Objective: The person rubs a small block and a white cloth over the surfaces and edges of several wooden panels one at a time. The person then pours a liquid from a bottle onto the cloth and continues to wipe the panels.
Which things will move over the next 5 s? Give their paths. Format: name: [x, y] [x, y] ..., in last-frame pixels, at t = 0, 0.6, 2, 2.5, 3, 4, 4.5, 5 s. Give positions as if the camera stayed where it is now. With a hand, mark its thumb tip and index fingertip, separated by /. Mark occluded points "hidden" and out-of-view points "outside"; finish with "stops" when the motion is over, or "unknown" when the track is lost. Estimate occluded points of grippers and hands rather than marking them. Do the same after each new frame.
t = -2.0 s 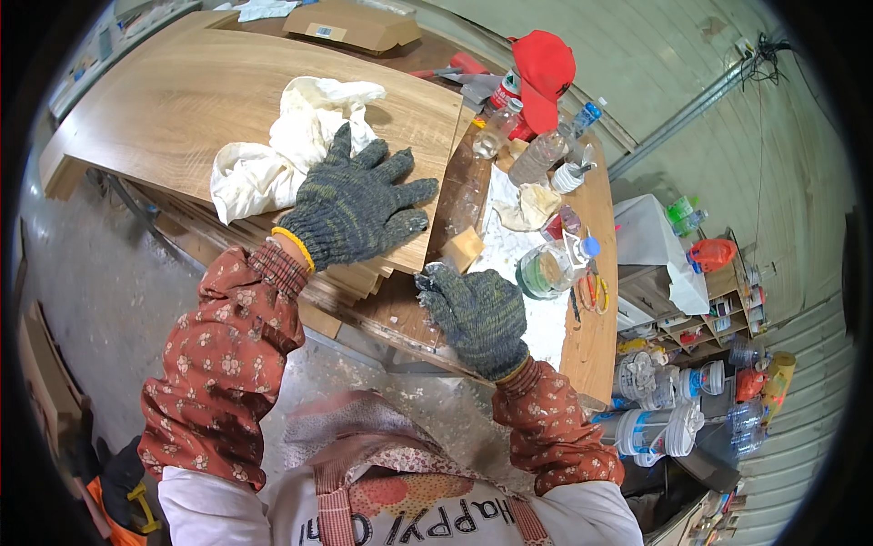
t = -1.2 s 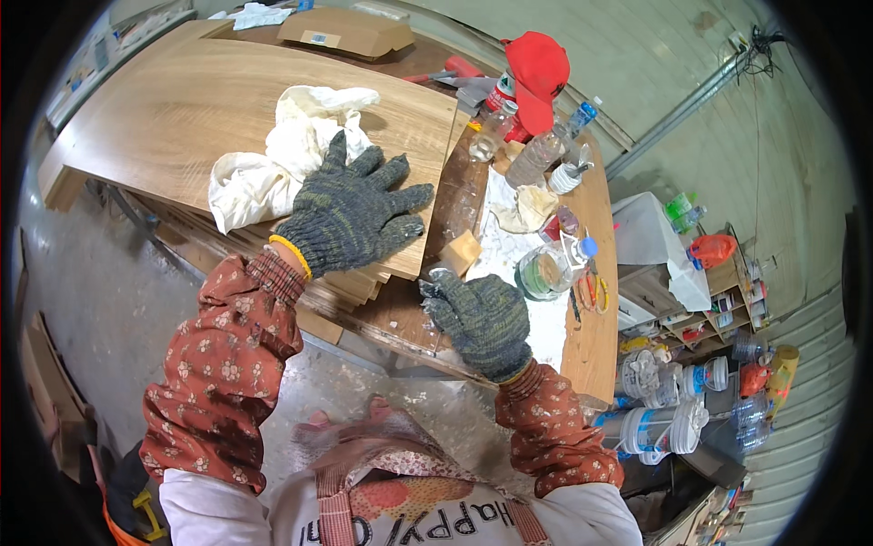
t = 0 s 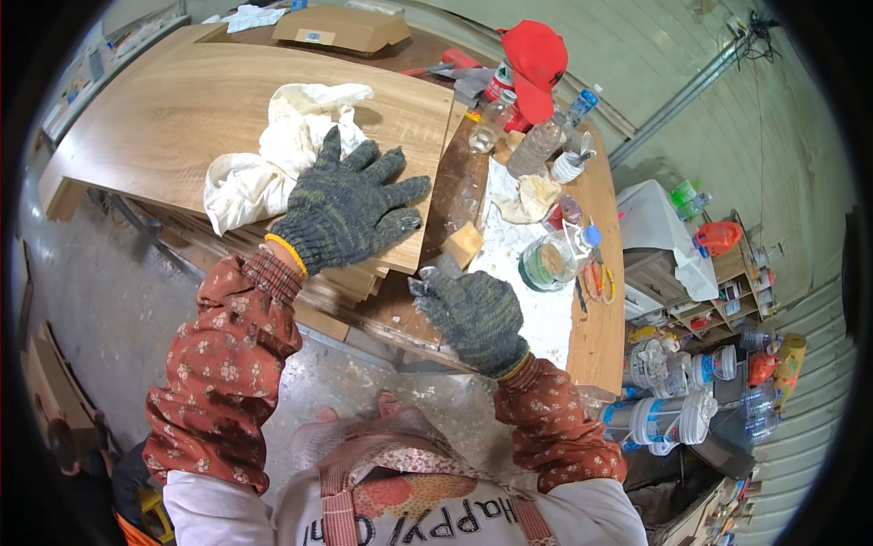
stained cream rag: [528, 199] [528, 199] [533, 192] [535, 155] [429, 170] [371, 172] [368, 168] [335, 169]
small clear bottle with white cap: [491, 124] [491, 124] [491, 124] [491, 124] [491, 124] [481, 141] [493, 88] [580, 305]
thin black scraper blade: [416, 280] [416, 278] hidden hidden hidden hidden hidden [500, 308]
left hand: [406, 217]/[414, 179] [404, 217]/[412, 178] [368, 202]/[379, 158] [385, 182]/[389, 126] [370, 153]/[395, 131] [358, 224]/[349, 174] [350, 219]/[318, 154] [339, 184]/[322, 131]
right hand: [429, 304]/[430, 280] [449, 308]/[433, 288] [505, 210]/[526, 206] [503, 181]/[511, 158] [463, 241]/[500, 183] [487, 106]/[505, 95] [495, 61]/[510, 48] [586, 277]/[635, 246]

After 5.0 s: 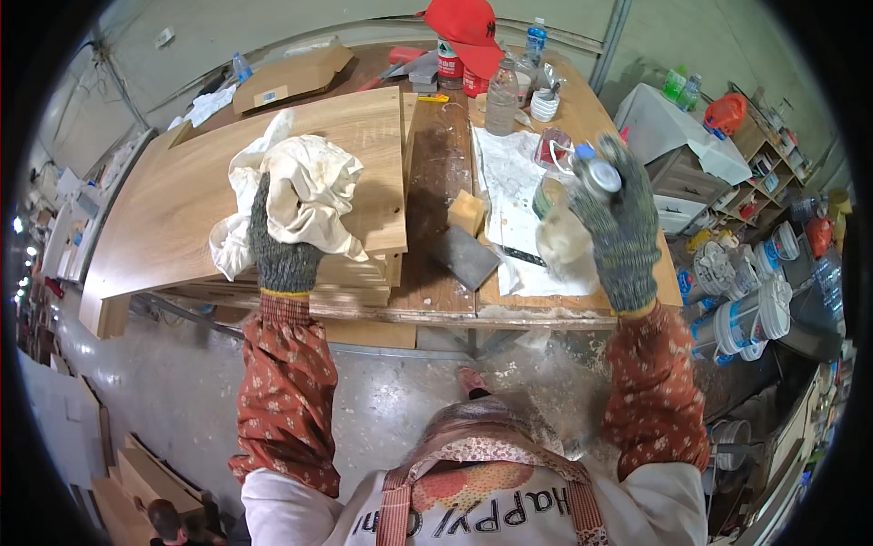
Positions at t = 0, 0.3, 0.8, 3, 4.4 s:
stained cream rag: [311, 194] [351, 264] [421, 334] [410, 257] [411, 266]
small clear bottle with white cap: [573, 218] [593, 278] [514, 294] [334, 122] [332, 132]
left hand: [325, 204]/[293, 170] [339, 290]/[314, 234] [408, 337]/[402, 318] [430, 266]/[398, 260] [436, 292]/[398, 271]
right hand: [570, 190]/[602, 140] [586, 260]/[615, 231] [524, 317]/[521, 256] [309, 162]/[331, 90] [310, 171]/[330, 97]

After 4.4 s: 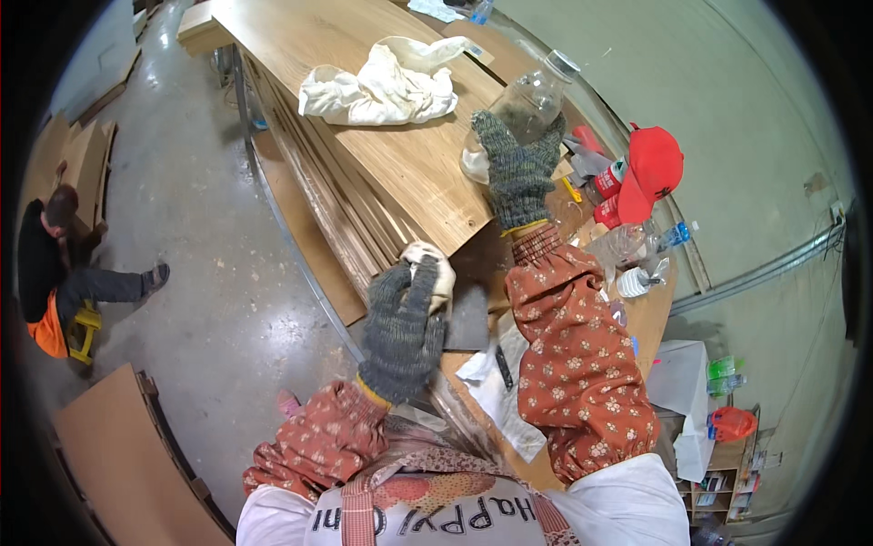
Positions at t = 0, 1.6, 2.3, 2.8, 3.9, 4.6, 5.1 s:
white cloth: [382, 87] [382, 87] [415, 78] [422, 88] [238, 125] [255, 100] [267, 99]
stained cream rag: [430, 273] [410, 161] [587, 297] stops
small clear bottle with white cap: [516, 117] [612, 261] stops
small tan sanding block: [514, 284] [514, 284] [519, 282] [450, 267] [541, 144] [382, 141] [214, 197]
light wood-grain panel: [362, 75] [362, 75] [362, 75] [386, 95] [361, 120] [388, 101] [402, 101]
left hand: [433, 312]/[431, 263] [477, 131]/[490, 97] [399, 129]/[413, 85] [400, 133]/[413, 98] [285, 151]/[297, 142] [259, 121]/[270, 112] [271, 120]/[285, 118]
right hand: [470, 119]/[542, 97] [571, 229]/[619, 225] [510, 282]/[535, 261] [450, 303]/[472, 262] [535, 146]/[559, 148] [363, 154]/[406, 130] [203, 215]/[226, 173]

